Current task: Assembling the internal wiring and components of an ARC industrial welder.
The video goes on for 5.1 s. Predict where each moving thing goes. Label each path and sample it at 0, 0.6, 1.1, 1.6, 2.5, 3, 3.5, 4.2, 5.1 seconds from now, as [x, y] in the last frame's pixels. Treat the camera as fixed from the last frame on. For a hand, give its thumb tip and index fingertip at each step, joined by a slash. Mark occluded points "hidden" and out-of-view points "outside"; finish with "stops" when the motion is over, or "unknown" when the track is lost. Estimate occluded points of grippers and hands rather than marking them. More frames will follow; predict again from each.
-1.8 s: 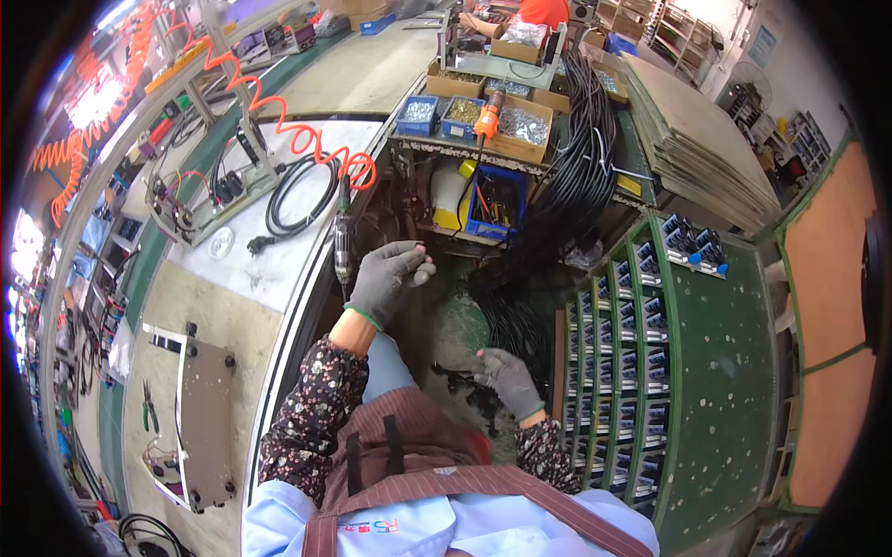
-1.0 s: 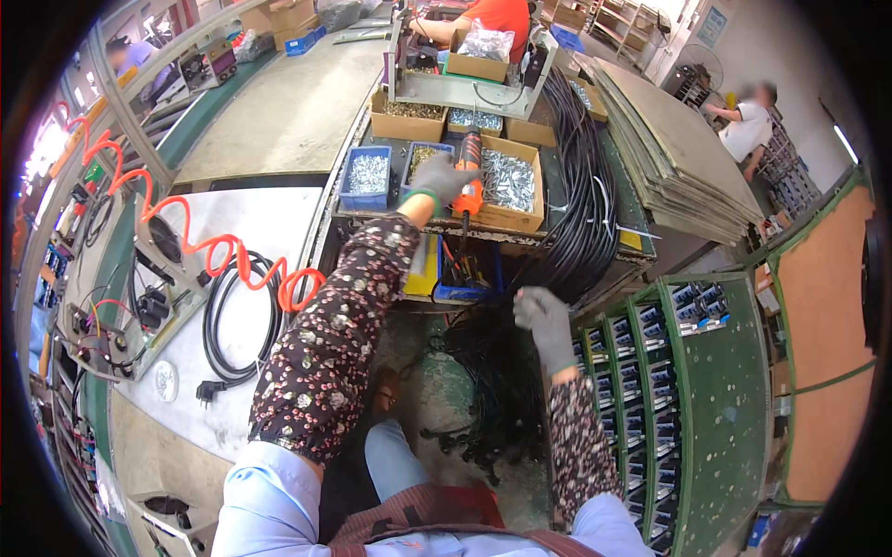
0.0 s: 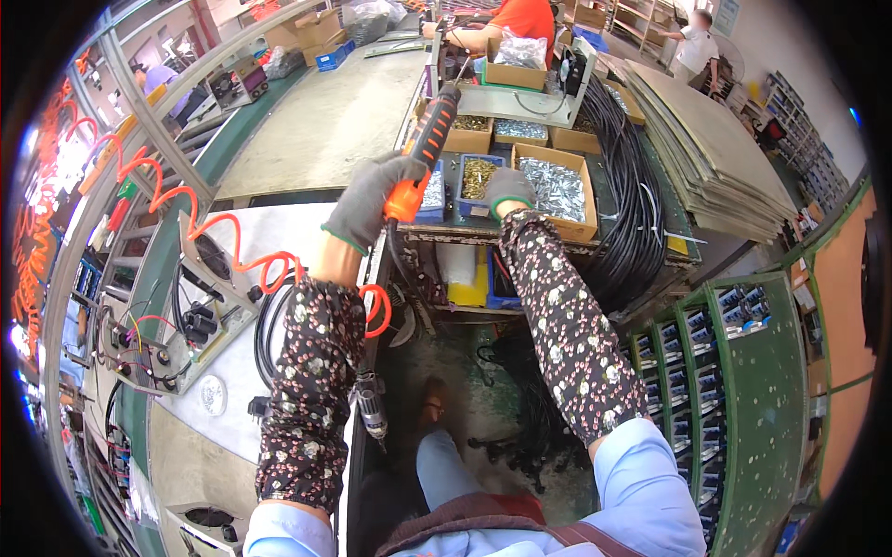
orange and black electric screwdriver: [426, 146] [400, 174] [408, 169] [521, 177] [508, 179] [476, 173] [463, 284] outside outside
blue bin of brass screws: [478, 184] [469, 178] [541, 143] [610, 184] [591, 184] [554, 188] [538, 201] hidden hidden
cardboard box of silver standoffs: [555, 191] [555, 191] [555, 191] [555, 191] [536, 183] [498, 177] stops
left hand: [418, 167]/[422, 176] [388, 206]/[399, 194] [399, 205]/[411, 190] [542, 200]/[520, 189] [525, 195]/[504, 198] [484, 195]/[466, 193] [494, 309]/[456, 277] outside outside
right hand: [495, 182]/[501, 185] [476, 173]/[490, 171] [558, 144]/[568, 151] [629, 182]/[638, 186] [608, 184]/[620, 185] [571, 194]/[582, 198] [475, 276]/[471, 258] outside outside

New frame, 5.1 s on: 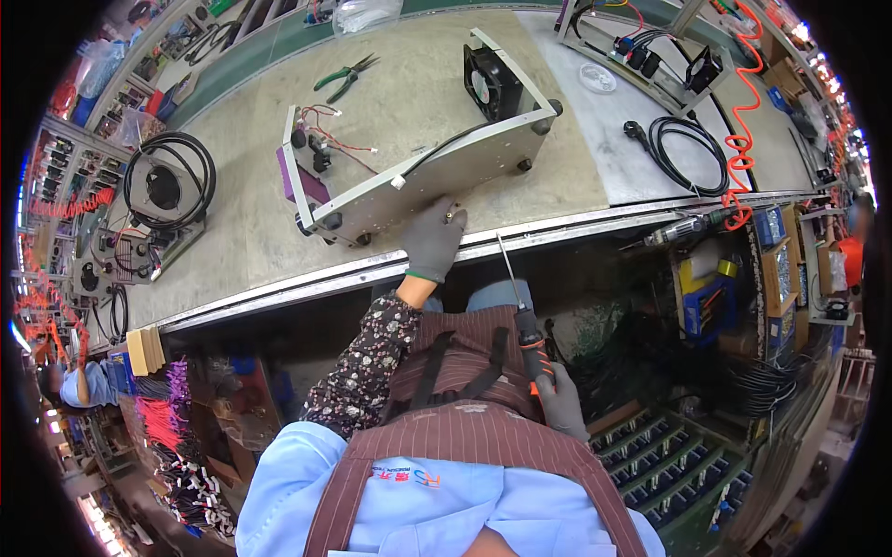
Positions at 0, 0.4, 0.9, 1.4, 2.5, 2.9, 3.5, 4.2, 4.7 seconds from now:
orange and black electric screwdriver: [535, 355] [551, 348] [495, 342] [434, 345] [477, 287] [491, 295] [602, 307] [562, 308] [574, 320]
yellow insulating sheet: hidden hidden hidden hidden [151, 348] [183, 298] [374, 122] [458, 134] [464, 164]
black fan cable with white connector: [439, 148] [439, 148] [439, 148] [439, 148] [439, 148] [439, 148] [439, 148] [484, 19] [466, 119]
small screw: [452, 214] [457, 200] [357, 234] [290, 259] hidden hidden hidden hidden hidden
left hand: [458, 211]/[453, 204] [454, 203]/[456, 205] [344, 235]/[355, 230] [279, 262]/[287, 254] [169, 366]/[149, 357] [134, 348]/[131, 349] [349, 92]/[379, 71] [477, 115]/[509, 93] [476, 147]/[491, 138]
right hand: [532, 383]/[544, 368] [541, 406]/[560, 346] [506, 404]/[510, 335] [452, 407]/[440, 354] [487, 355]/[476, 294] [486, 363]/[489, 297] [574, 367]/[598, 311] [552, 365]/[574, 309] [555, 376]/[583, 318]

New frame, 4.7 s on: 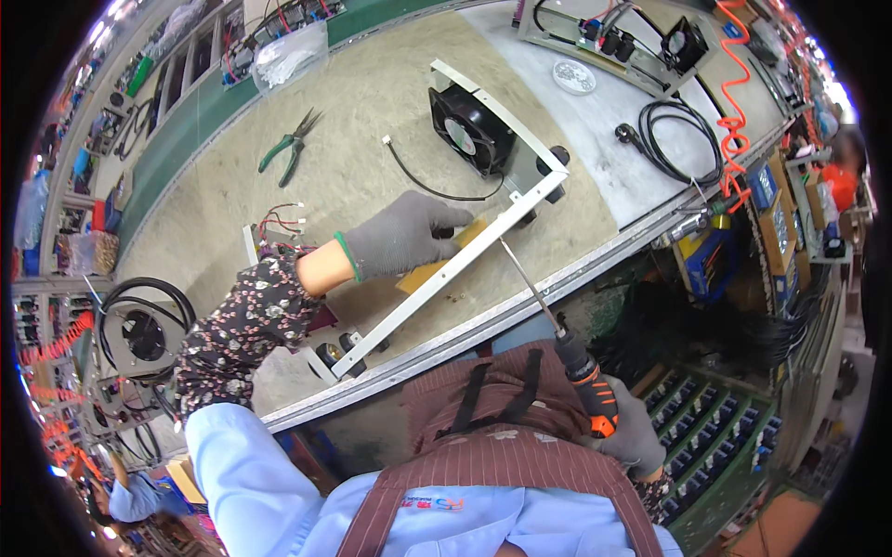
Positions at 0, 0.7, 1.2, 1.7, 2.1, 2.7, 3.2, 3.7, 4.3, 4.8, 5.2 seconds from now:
orange and black electric screwdriver: [588, 383] [633, 406] [629, 398] [624, 354] [630, 361] [646, 364] [648, 362] [656, 364] [658, 359] [659, 355] [646, 343]
yellow insulating sheet: [443, 258] [521, 249] [501, 242] [458, 280] stops
silver metal standoff: hidden [414, 216] [414, 216] hidden hidden hidden hidden [474, 227] hidden hidden hidden
left hand: [453, 242]/[466, 220] [476, 290]/[488, 275] [474, 282]/[483, 267] [426, 198]/[439, 205] [434, 217]/[436, 212] [476, 205]/[490, 202] [480, 208]/[494, 204] [487, 201]/[504, 200] [498, 200]/[512, 192] [497, 200]/[513, 192] [490, 205]/[513, 193]
right hand: [580, 440]/[597, 378] [608, 444]/[629, 394] [603, 436]/[626, 386] [603, 397]/[624, 344] [607, 402]/[630, 347] [617, 404]/[643, 355] [619, 403]/[645, 354] [627, 413]/[652, 352] [632, 398]/[654, 345] [635, 395]/[657, 338] [627, 384]/[647, 324]

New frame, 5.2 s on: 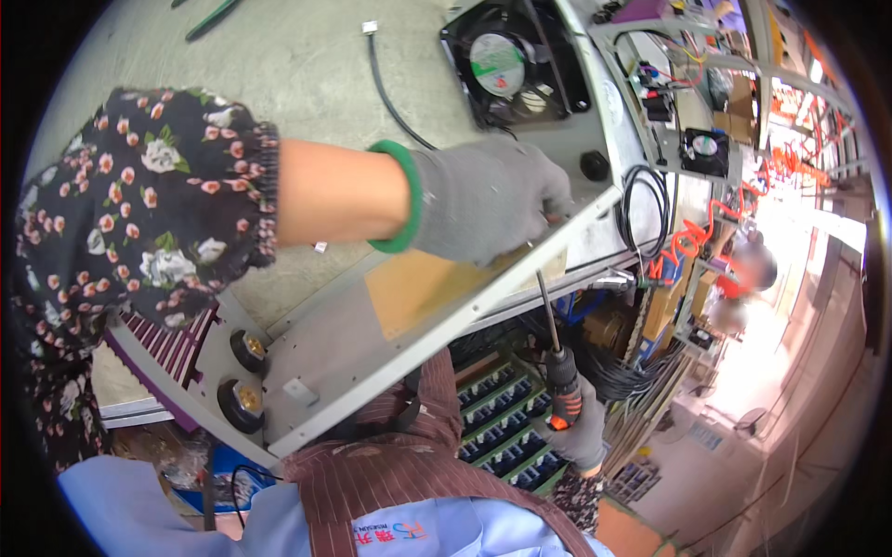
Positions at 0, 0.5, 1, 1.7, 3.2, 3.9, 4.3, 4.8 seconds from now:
orange and black electric screwdriver: [563, 390] [547, 369] [497, 379] [459, 416] [422, 399] [421, 393] [424, 394] [430, 387]
small screw: hidden hidden [394, 283] [396, 310] [363, 293] [367, 279] [365, 280] hidden
left hand: [525, 233]/[547, 225] [542, 206]/[575, 154] [393, 299]/[388, 277] [386, 311]/[396, 303] [344, 201]/[344, 183] [344, 196]/[345, 182] [341, 199]/[345, 182] [381, 239]/[378, 221]
right hand: [534, 419]/[569, 375] [535, 395]/[562, 373] [483, 418]/[506, 378] [461, 464]/[473, 415] [427, 446]/[436, 404] [426, 441]/[435, 392] [428, 443]/[437, 394] [435, 436]/[450, 396]

